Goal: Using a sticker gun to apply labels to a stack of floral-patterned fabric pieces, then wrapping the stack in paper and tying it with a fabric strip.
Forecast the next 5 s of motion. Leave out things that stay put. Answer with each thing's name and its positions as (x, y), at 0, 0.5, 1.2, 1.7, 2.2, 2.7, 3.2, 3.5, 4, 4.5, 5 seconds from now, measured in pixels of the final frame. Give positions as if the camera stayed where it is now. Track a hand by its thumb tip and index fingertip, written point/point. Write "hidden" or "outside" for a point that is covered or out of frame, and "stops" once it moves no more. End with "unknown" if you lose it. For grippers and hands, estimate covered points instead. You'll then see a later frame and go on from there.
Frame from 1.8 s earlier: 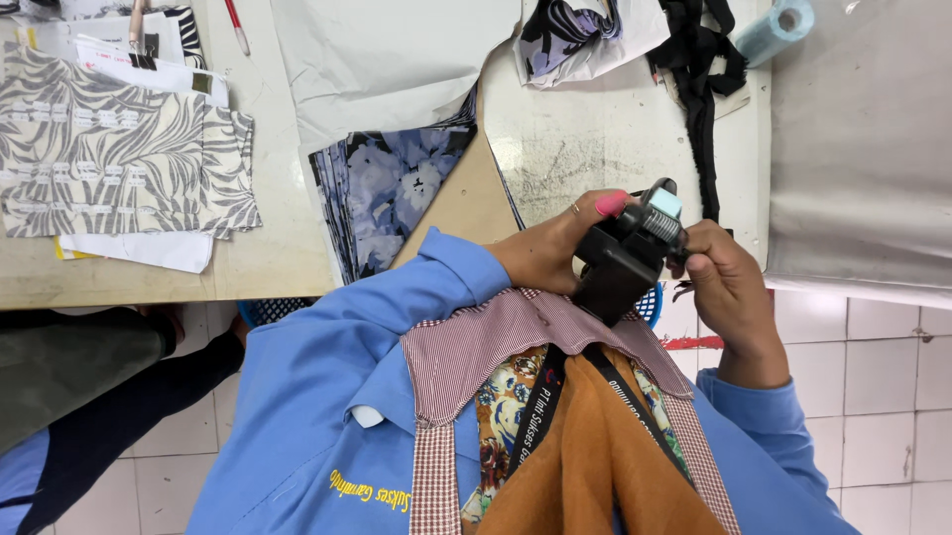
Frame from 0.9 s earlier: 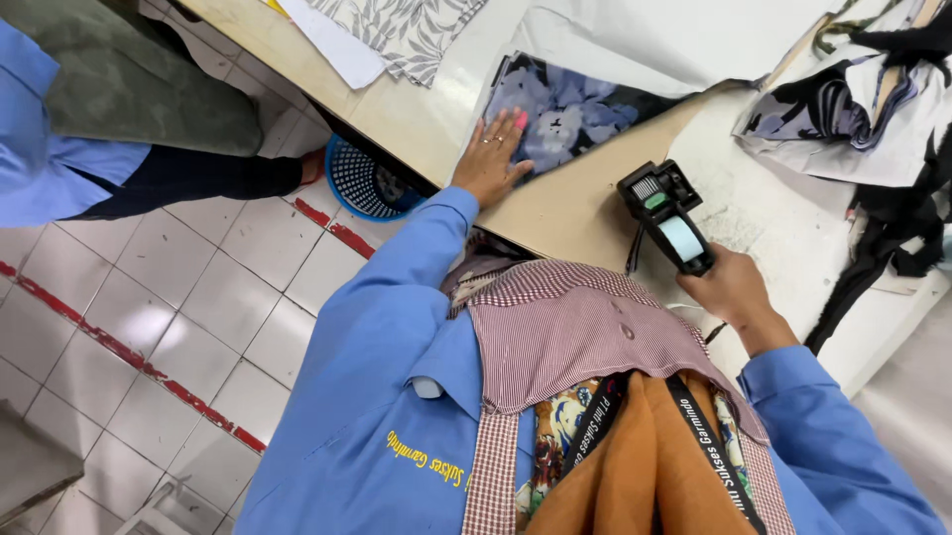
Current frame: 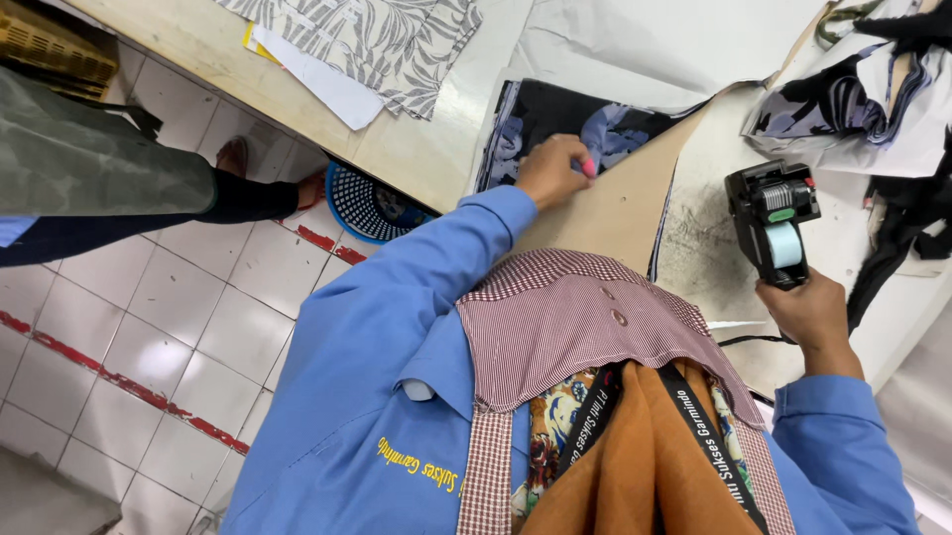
black sticker gun: (773, 215) (638, 181) (732, 220) (692, 189) (678, 166) (667, 226) (677, 175) (641, 196) (621, 190) (635, 175) (643, 174)
floral fabric stack with paper cover: (617, 111) (594, 122) (605, 127) (589, 133) (608, 120) (605, 110) (607, 126) (605, 120) (610, 113) (607, 106) (611, 98)
left hand: (595, 191)/(594, 185) (563, 172)/(556, 152) (540, 166)/(541, 165) (622, 229)/(610, 219) (542, 162)/(536, 147) (543, 156)/(539, 151) (588, 189)/(583, 179) (540, 160)/(536, 160) (540, 152)/(531, 146) (554, 164)/(544, 149) (558, 169)/(550, 161)
right hand: (765, 292)/(782, 299) (664, 256)/(670, 237) (751, 295)/(770, 299) (707, 262)/(728, 259) (682, 245)/(706, 238) (701, 285)/(708, 268) (684, 247)/(704, 240) (673, 263)/(688, 251) (648, 255)/(666, 240) (655, 250)/(675, 239) (660, 251)/(681, 243)

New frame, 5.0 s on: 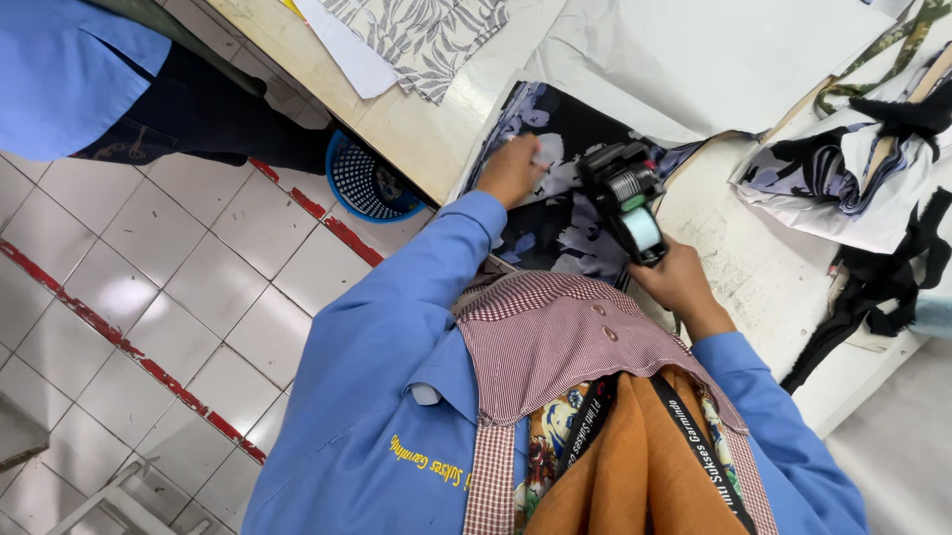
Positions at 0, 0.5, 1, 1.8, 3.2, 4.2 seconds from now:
black sticker gun: (626, 198) (634, 198) (630, 196) (655, 211) (635, 202) (615, 206)
left hand: (547, 175)/(541, 166) (557, 191)/(551, 178) (551, 176)/(545, 161) (572, 233)/(566, 219) (581, 238)/(572, 225) (548, 188)/(537, 180)
right hand: (628, 274)/(649, 271) (634, 270)/(657, 260) (633, 269)/(654, 264) (652, 277)/(676, 274) (635, 273)/(659, 264) (626, 276)/(646, 266)

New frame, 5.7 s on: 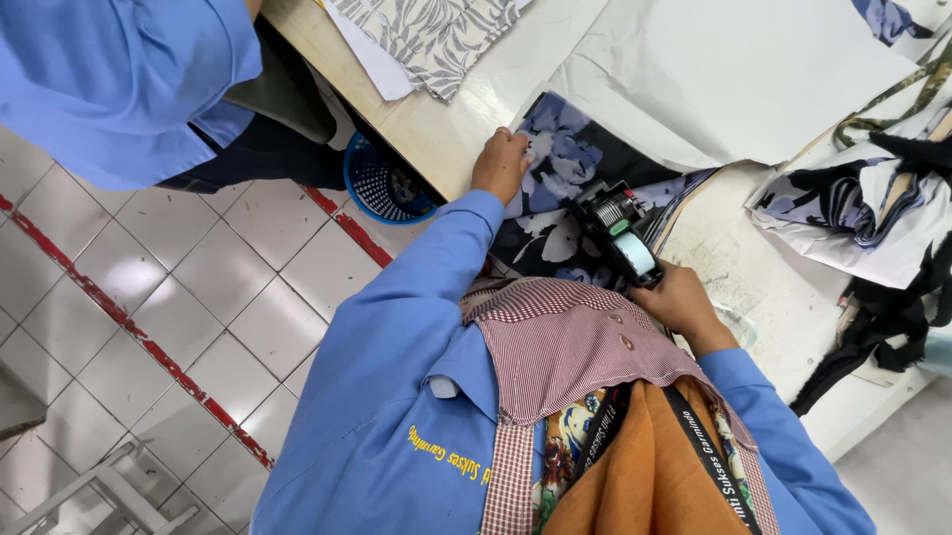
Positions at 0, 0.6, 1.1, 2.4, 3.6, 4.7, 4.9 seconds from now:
black sticker gun: (619, 232) (678, 207) (631, 236) (654, 219) (666, 216) (695, 251) (698, 257)
floral fabric stack with paper cover: (625, 134) (626, 133) (627, 147) (634, 134) (616, 144) (618, 168) (615, 170)
left hand: (536, 163)/(530, 161) (583, 224)/(574, 214) (539, 166)/(534, 165) (577, 225)/(575, 214) (573, 255)/(571, 246) (572, 258)/(576, 251) (574, 231)/(575, 222)
right hand: (631, 299)/(650, 295) (670, 277)/(696, 282) (645, 302)/(665, 296) (647, 288)/(671, 291) (662, 294)/(680, 294) (683, 323)/(703, 333) (680, 327)/(700, 338)

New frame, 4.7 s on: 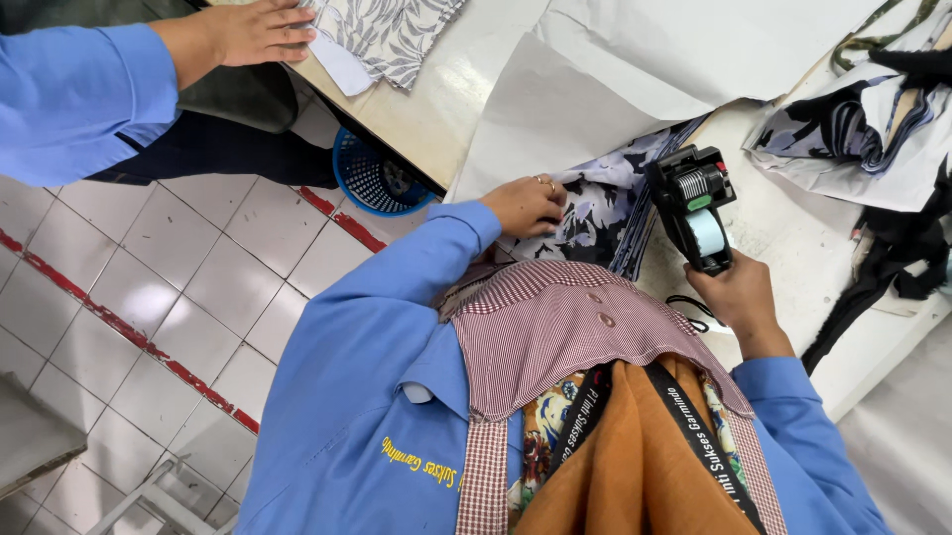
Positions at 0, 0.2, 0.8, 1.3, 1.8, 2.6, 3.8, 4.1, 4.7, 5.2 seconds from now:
black sticker gun: (695, 204) (698, 209) (600, 188) (803, 292) stops
floral fabric stack with paper cover: (602, 126) (600, 129) (602, 100) (595, 114) (623, 96) (654, 35) outside outside outside outside
left hand: (567, 227)/(570, 219) (564, 198)/(566, 189) (502, 133)/(484, 100) (562, 233)/(584, 212) (586, 253)/(594, 241) (661, 12)/(668, 18) outside outside outside outside
right hand: (689, 278)/(711, 285) (686, 283)/(708, 291) (620, 258)/(638, 255) (770, 325)/(783, 337) (640, 243)/(673, 234) (602, 192)/(603, 201) (606, 46)/outside outside outside (677, 21)/outside

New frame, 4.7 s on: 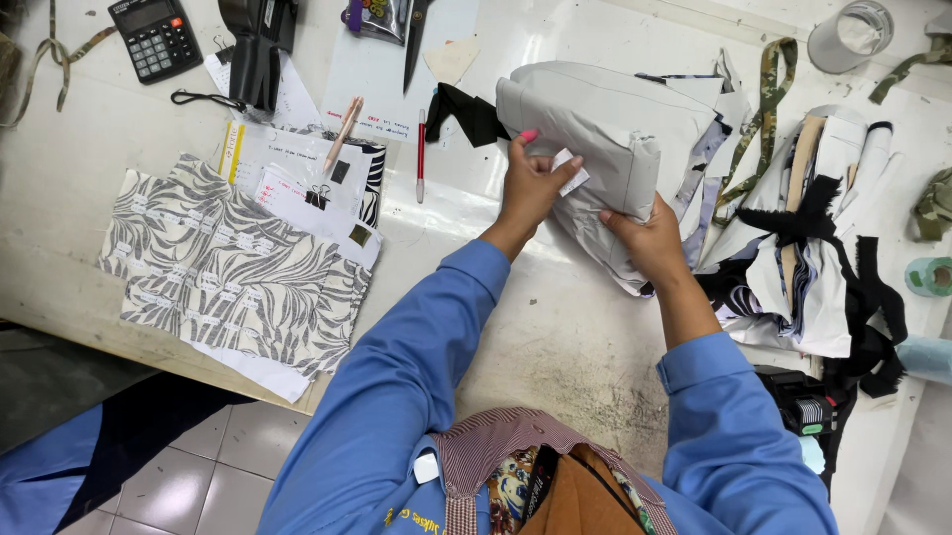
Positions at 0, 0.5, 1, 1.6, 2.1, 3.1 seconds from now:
floral fabric stack with paper cover: (617, 156) (601, 172) (594, 170) (564, 245) (560, 252) (546, 245)
small white paper slip: (568, 171) (497, 227) (463, 210) (410, 275) stops
left hand: (583, 163)/(534, 136) (509, 227)/(475, 203) (465, 214)/(436, 198) (474, 289)/(480, 263) (485, 223)/(432, 188) (564, 279)/(588, 242)
right hand: (604, 225)/(620, 197) (560, 261)/(570, 235) (553, 261)/(558, 231) (518, 366)/(518, 325) (642, 344)/(669, 346) (658, 265)/(645, 275)

